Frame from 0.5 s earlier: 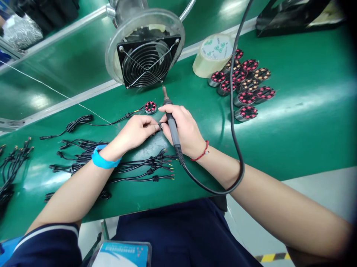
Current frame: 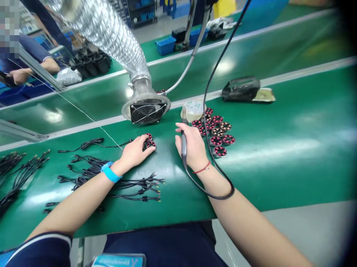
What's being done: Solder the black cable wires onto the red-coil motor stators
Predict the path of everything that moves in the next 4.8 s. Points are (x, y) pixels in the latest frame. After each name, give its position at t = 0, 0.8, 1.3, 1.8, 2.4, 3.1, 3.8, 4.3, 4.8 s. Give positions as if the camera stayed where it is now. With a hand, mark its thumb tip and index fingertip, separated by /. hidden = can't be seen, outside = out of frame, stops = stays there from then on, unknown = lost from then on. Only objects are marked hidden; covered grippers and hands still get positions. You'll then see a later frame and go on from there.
soldering iron: (184, 142) (183, 147) (184, 143) (184, 144) (183, 147) (175, 158) (184, 151) (190, 145) (184, 144)
thin silver solder wire: (95, 122) (84, 110) (86, 100) (79, 115) (78, 122) (96, 135) (73, 133) (70, 122) (70, 122)
red-coil stator with attached black cable: (149, 138) (115, 102) (128, 96) (118, 97) (80, 105) stops
red-coil stator with attached black cable: (151, 145) (120, 104) (132, 98) (121, 99) (83, 108) stops
red-coil motor stator: hidden hidden hidden (97, 100) (97, 100) (97, 100) (97, 100) (99, 112) (99, 104)
red-coil motor stator: hidden hidden hidden (97, 94) (97, 94) (97, 94) (97, 94) (101, 109) hidden
copper-coil motor stator: hidden hidden hidden (107, 94) (107, 94) (107, 94) (107, 94) (105, 110) hidden
left hand: (153, 147)/(149, 137) (121, 105)/(116, 106) (117, 95)/(111, 97) (108, 132)/(106, 127) (112, 136)/(114, 134) (155, 160)/(153, 160) (114, 145)/(114, 145) (109, 116)/(100, 112) (108, 106)/(102, 108)
right hand: (178, 136)/(175, 125) (171, 142)/(171, 134) (175, 144)/(175, 135) (172, 144)/(174, 134) (171, 144)/(172, 134) (163, 156)/(162, 145) unknown

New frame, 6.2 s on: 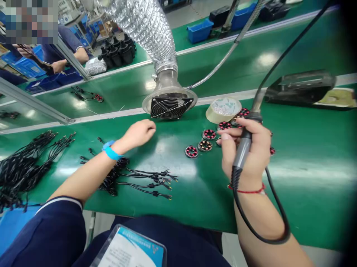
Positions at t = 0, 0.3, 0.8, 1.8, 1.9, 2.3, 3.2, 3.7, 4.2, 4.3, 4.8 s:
soldering iron: (244, 145) (228, 143) (204, 154) (183, 151) (179, 155) (176, 160) (174, 160) (178, 159) stops
thin silver solder wire: (110, 113) (94, 109) (106, 120) (105, 128) (109, 126) (115, 128) (116, 123) stops
red-coil motor stator: (191, 152) (191, 152) (190, 151) (176, 146) (171, 151) (167, 155) (167, 155) (169, 152) stops
left hand: (152, 129)/(154, 130) (121, 117)/(118, 114) (141, 133)/(141, 135) (159, 148)/(158, 148) (162, 151)/(159, 152) (163, 156)/(157, 159) (165, 153)/(158, 154) (164, 147)/(158, 152) (167, 151)/(157, 155) (168, 156)/(158, 157) (164, 149)/(158, 152)
right hand: (222, 136)/(234, 121) (210, 139)/(218, 125) (194, 149)/(192, 138) (172, 151)/(178, 136) (169, 156)/(172, 140) (168, 160)/(166, 145) (166, 160)/(163, 144) (168, 158)/(167, 141) (166, 154)/(171, 140) (166, 154)/(170, 141) (167, 157)/(169, 141)

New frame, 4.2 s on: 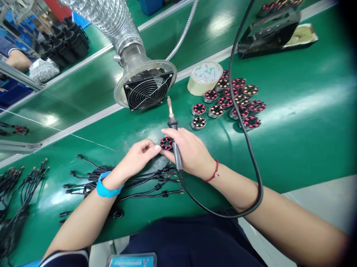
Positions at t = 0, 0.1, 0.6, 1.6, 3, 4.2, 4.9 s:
soldering iron: (176, 148) (175, 150) (174, 148) (173, 149) (193, 140) (181, 142) (181, 148)
thin silver solder wire: (78, 136) (79, 136) (78, 137) (83, 131) (59, 126) (79, 129) (79, 135)
left hand: (161, 146)/(152, 153) (164, 152)/(154, 156) (157, 145)/(151, 150) (154, 145)/(152, 150) (86, 170)/(91, 161) (155, 143)/(158, 150) (163, 152)/(161, 155)
right hand: (161, 149)/(161, 132) (161, 150)/(160, 133) (162, 152)/(159, 135) (169, 150)/(159, 135) (181, 137)/(175, 121) (165, 144)/(166, 127) (164, 150)/(163, 134)

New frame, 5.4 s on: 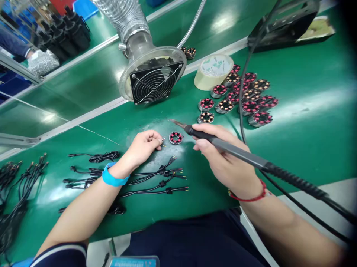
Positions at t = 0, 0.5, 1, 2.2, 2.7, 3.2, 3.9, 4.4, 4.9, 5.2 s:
soldering iron: (229, 148) (228, 156) (225, 156) (207, 147) (178, 138) (180, 144) (185, 139) (181, 140) (217, 165) (225, 164)
thin silver solder wire: (84, 128) (90, 130) (91, 130) (88, 129) (88, 128) (90, 128) (91, 120) (93, 122) (93, 122) (96, 123)
right hand: (195, 140)/(192, 129) (194, 147)/(197, 143) (192, 148)/(195, 144) (181, 137)/(174, 124) (172, 137)/(162, 124) (171, 141)/(162, 132) (173, 139)/(166, 125) (170, 138)/(162, 126) (191, 152)/(194, 145) (193, 154)/(199, 151)

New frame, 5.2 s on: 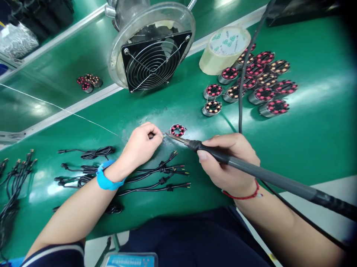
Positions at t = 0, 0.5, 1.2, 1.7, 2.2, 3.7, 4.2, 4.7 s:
soldering iron: (234, 162) (234, 162) (234, 162) (218, 151) (181, 139) (190, 135) (186, 135) (183, 148)
thin silver solder wire: (81, 116) (82, 119) (83, 119) (80, 119) (76, 117) (79, 106) (80, 110) (79, 116)
left hand: (158, 137)/(159, 142) (159, 136)/(159, 141) (158, 136)/(160, 140) (160, 134)/(160, 138) (157, 135)/(159, 138) (163, 132)/(165, 136) (161, 135)/(165, 139) (160, 135)/(161, 140)
right hand: (196, 150)/(203, 147) (196, 149)/(203, 148) (195, 148)/(202, 147) (187, 144)/(187, 127) (171, 134)/(160, 124) (173, 133)/(167, 118) (175, 132)/(165, 119) (175, 138)/(159, 133)

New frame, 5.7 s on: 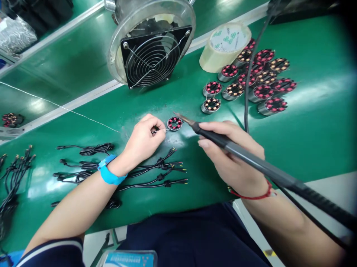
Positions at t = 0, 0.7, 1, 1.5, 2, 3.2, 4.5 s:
soldering iron: (234, 148) (235, 156) (235, 156) (237, 155) (237, 153) (183, 126) (188, 123)
thin silver solder wire: (84, 116) (93, 121) (94, 120) (94, 120) (93, 119) (69, 113) (55, 108)
red-coil motor stator: (175, 124) (175, 124) (175, 124) (175, 124) (175, 124) (173, 123) (157, 119)
left hand: (161, 131)/(163, 134) (160, 130)/(164, 133) (161, 130)/(164, 133) (161, 130)/(164, 132) (160, 129)/(164, 132) (158, 129)/(157, 130) (143, 114)/(147, 118)
right hand: (200, 138)/(199, 127) (197, 147)/(202, 140) (198, 147)/(203, 140) (199, 146)/(204, 139) (200, 142)/(204, 134) (173, 128)/(164, 111) (175, 122)/(172, 104)

